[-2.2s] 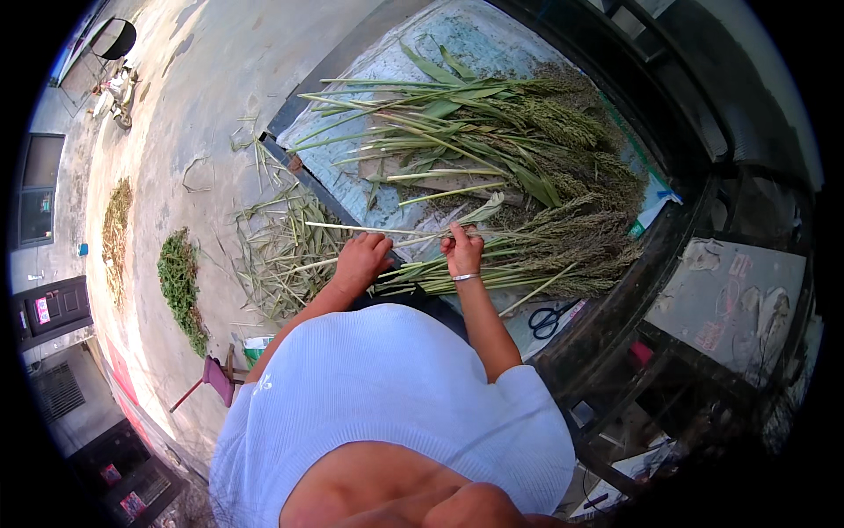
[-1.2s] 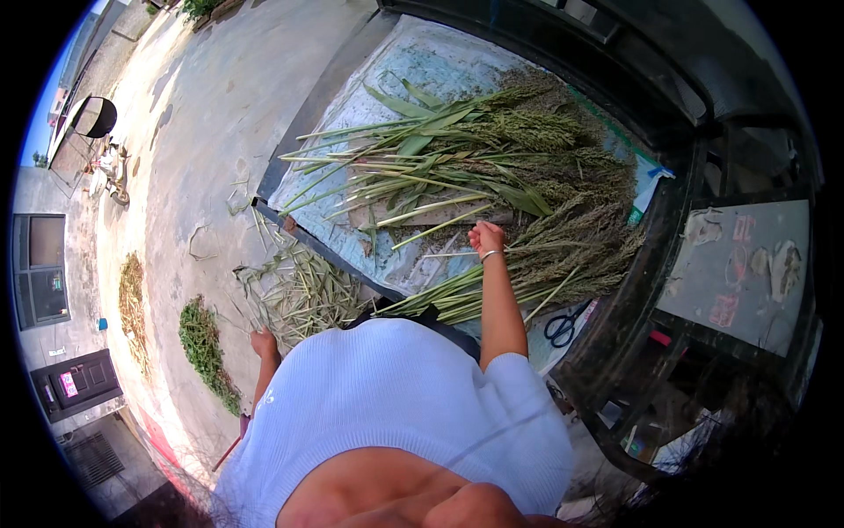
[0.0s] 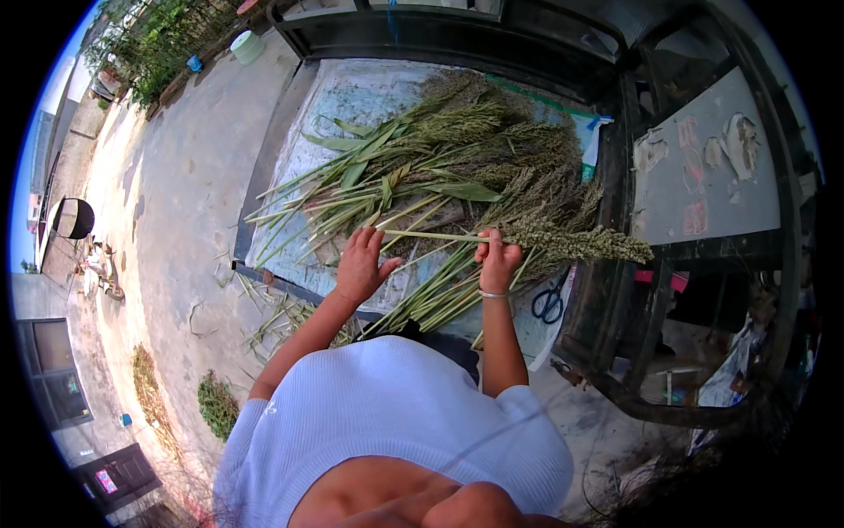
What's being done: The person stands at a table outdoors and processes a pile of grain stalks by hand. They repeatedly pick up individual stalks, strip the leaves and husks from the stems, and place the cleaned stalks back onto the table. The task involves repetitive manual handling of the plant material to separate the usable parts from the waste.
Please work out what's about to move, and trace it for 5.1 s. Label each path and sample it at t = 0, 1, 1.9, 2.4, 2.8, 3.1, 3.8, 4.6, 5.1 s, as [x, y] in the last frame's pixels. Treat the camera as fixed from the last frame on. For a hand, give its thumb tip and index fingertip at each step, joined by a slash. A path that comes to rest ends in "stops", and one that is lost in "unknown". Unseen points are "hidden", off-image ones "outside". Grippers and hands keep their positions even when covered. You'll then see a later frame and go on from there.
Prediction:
green sorghum stalk: hidden hidden [430, 201] [425, 220] [416, 219] [394, 225] [469, 227] hidden hidden
broad green leaf with sheath: [389, 189] [383, 196] [240, 304] hidden hidden hidden hidden hidden hidden
long green leaf with sheath: hidden hidden [473, 199] [472, 212] [470, 218] [454, 194] [215, 230] hidden hidden
left hand: [393, 256]/[383, 232] [377, 224]/[378, 232] [236, 398]/[240, 400] [373, 260]/[377, 233] [380, 229]/[380, 220] [360, 225]/[364, 242] [219, 311]/[221, 321] [284, 347]/[283, 346] [299, 285]/[296, 277]
right hand: [496, 230]/[482, 237] [514, 217]/[499, 227] [420, 192]/[420, 197] [404, 225]/[410, 238] [386, 233]/[389, 239] [389, 226]/[384, 231] [476, 219]/[464, 225] [412, 194]/[410, 198] [416, 195]/[416, 199]

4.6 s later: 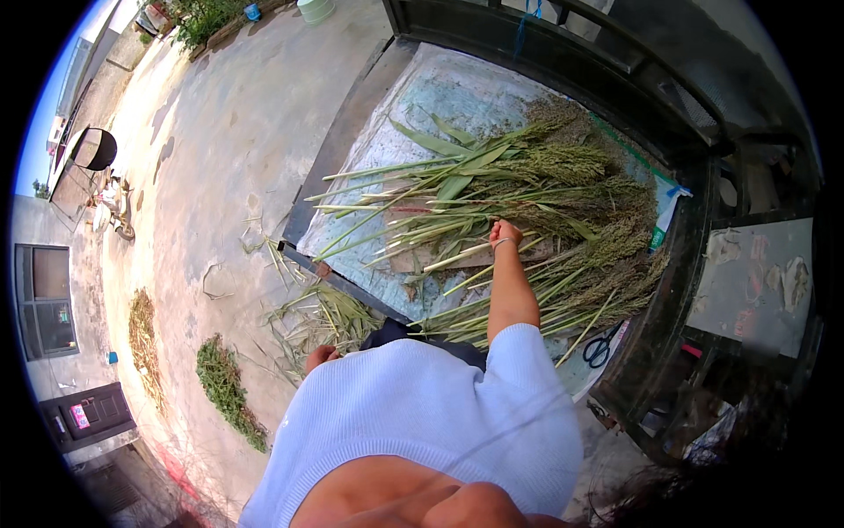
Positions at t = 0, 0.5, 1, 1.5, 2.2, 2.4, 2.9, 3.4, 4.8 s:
thin sorghum stalk: hidden [511, 217] [514, 276] [567, 273] hidden hidden hidden hidden hidden
long sorghum stalk with reddish streak: hidden hidden hidden hidden [479, 246] [488, 269] [501, 284] [534, 289] [561, 263]
bent green leaf: hidden hidden hidden hidden hidden [457, 249] [470, 266] [359, 244] hidden
left hand: [336, 353]/[332, 351] [383, 303]/[381, 294] [473, 295]/[466, 307] [338, 295]/[332, 302] [366, 277]/[361, 264] [448, 289]/[438, 279] [454, 298]/[449, 310] [305, 264]/[315, 271] [413, 317]/[412, 317]
right hand: [501, 218]/[498, 221] [506, 220]/[506, 225] [510, 276]/[510, 283] [576, 270]/[569, 275] [505, 231]/[501, 234] [518, 253]/[511, 258] [530, 269]/[519, 276] [581, 278]/[569, 281] [598, 237]/[587, 246]

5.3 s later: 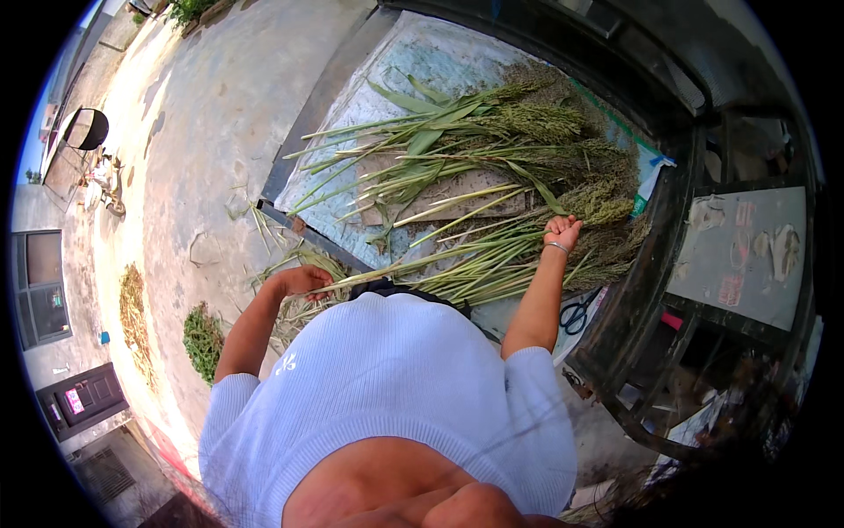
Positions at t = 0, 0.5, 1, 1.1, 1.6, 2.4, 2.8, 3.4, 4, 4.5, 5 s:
thick pale sorghum stalk: [501, 189] [501, 187] [488, 204] [488, 213] [513, 208] [497, 217] [492, 215] [494, 204] hidden hidden hidden
sorghum stalk with brownish head: hidden hidden hidden hidden hidden hidden hidden hidden [480, 192] [471, 225] [481, 224]
pale stalk husk: [336, 284] [241, 320] hidden hidden hidden hidden hidden hidden hidden hidden hidden
pale stalk husk: hidden hidden hidden hidden hidden hidden [392, 257] [248, 321] hidden hidden hidden
left hand: [325, 286]/[327, 295] [281, 334]/[274, 338] [349, 250]/[348, 244] [386, 242]/[386, 235] [409, 251]/[406, 251] [402, 270]/[404, 268] [384, 262]/[392, 261] [251, 334]/[239, 337] [335, 246]/[332, 239] [435, 254]/[423, 257] [442, 254]/[435, 262]
right hand: [584, 224]/[572, 218] [490, 197]/[489, 203] [470, 218]/[475, 224] [460, 231]/[465, 237] [462, 261]/[474, 258] [483, 215]/[477, 222] [485, 209]/[477, 211] [492, 206]/[503, 209] [473, 187]/[474, 193] [449, 240]/[449, 246] [439, 251]/[445, 260]

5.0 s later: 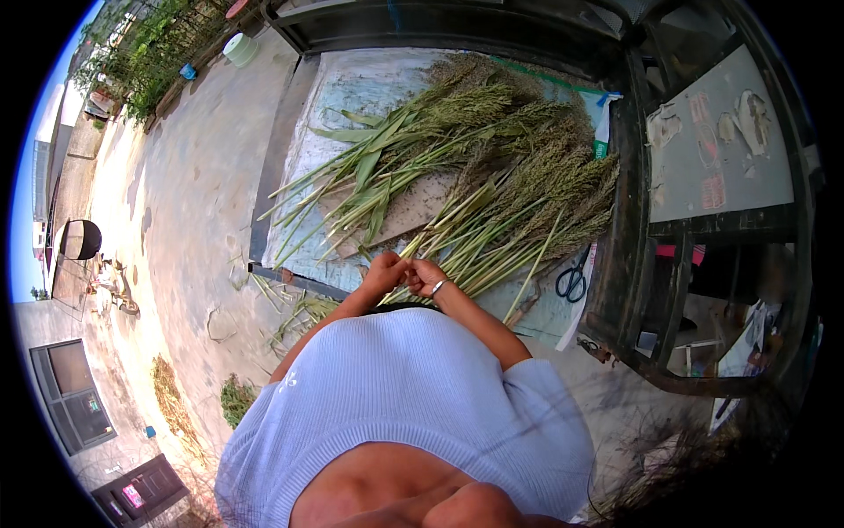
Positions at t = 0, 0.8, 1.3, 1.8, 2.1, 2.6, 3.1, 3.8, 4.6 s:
sorghum stalk with brownish head: [435, 222] [439, 215] [462, 209] [479, 204] hidden hidden hidden hidden hidden
sorghum stalk with green head: hidden hidden hidden hidden [419, 178] [432, 208] [433, 222] [440, 212] [439, 215]
left hand: [407, 261]/[403, 271] [392, 270]/[388, 282] [365, 291]/[357, 299] [297, 376]/[289, 375] [318, 373]/[316, 374] [352, 256]/[346, 244] [389, 283]/[383, 282] [385, 270]/[386, 272] [382, 280]/[379, 284]
right hand: [406, 259]/[413, 266] [444, 212]/[437, 226] [484, 199]/[472, 211] [479, 196]/[488, 197] [415, 179]/[415, 181] [414, 216]/[421, 220] [432, 224]/[426, 229] [427, 266]/[439, 274] [417, 230]/[423, 239]

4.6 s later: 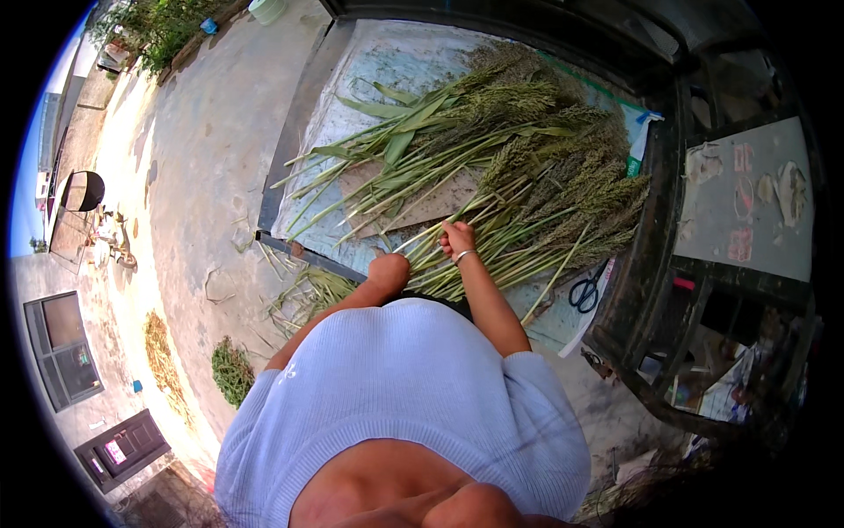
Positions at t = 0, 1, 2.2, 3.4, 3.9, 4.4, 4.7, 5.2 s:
sorghum stalk with green head: [468, 210] [470, 208] [483, 221] hidden hidden hidden hidden hidden
sorghum stalk with dark head: hidden hidden hidden [430, 219] [448, 213] [519, 196] [516, 210] hidden
left hand: [401, 270]/[397, 274] [297, 300]/[286, 296] [244, 340]/[244, 348] [415, 235]/[411, 236] [418, 238]/[419, 258] [284, 355]/[277, 357] [306, 329]/[296, 324] [335, 290]/[331, 284]
right hand: [444, 222]/[449, 232] [467, 204]/[463, 208] [484, 217]/[495, 216] [449, 218]/[444, 228] [457, 204]/[452, 206] [535, 183]/[526, 184] [520, 198]/[523, 200] [438, 180]/[439, 186]

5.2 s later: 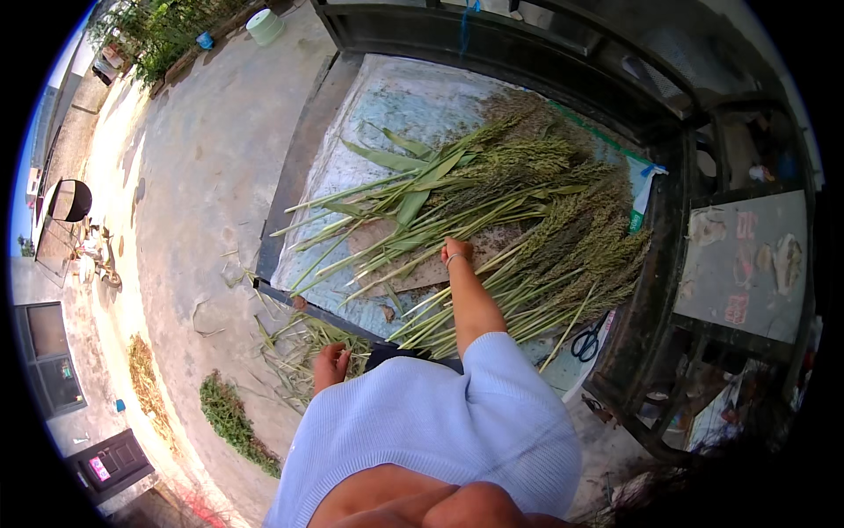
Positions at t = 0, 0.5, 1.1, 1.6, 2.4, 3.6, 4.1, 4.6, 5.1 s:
slender sorghum stalk with wispy head: [451, 246] [471, 259] [467, 251] [482, 272] [479, 282] [465, 280] [423, 274] [480, 282] [484, 283]
yellow-green leaf: hidden hidden [534, 202] [541, 242] [554, 216] [413, 295] [487, 310] hidden hidden
left hand: [349, 353]/[344, 347] [434, 323]/[426, 312] [424, 310]/[415, 318] [415, 337]/[402, 339] [417, 321]/[407, 330] [427, 334]/[428, 321] [454, 330]/[452, 336] [442, 315]/[443, 324] [442, 325]/[427, 329]
right hand: [449, 237]/[450, 243] [430, 298]/[440, 307] [444, 330]/[448, 339] [471, 279]/[474, 288] [455, 304]/[457, 309] [453, 319]/[453, 329] [408, 338]/[412, 343] [523, 308]/[508, 318] [474, 274]/[470, 285]

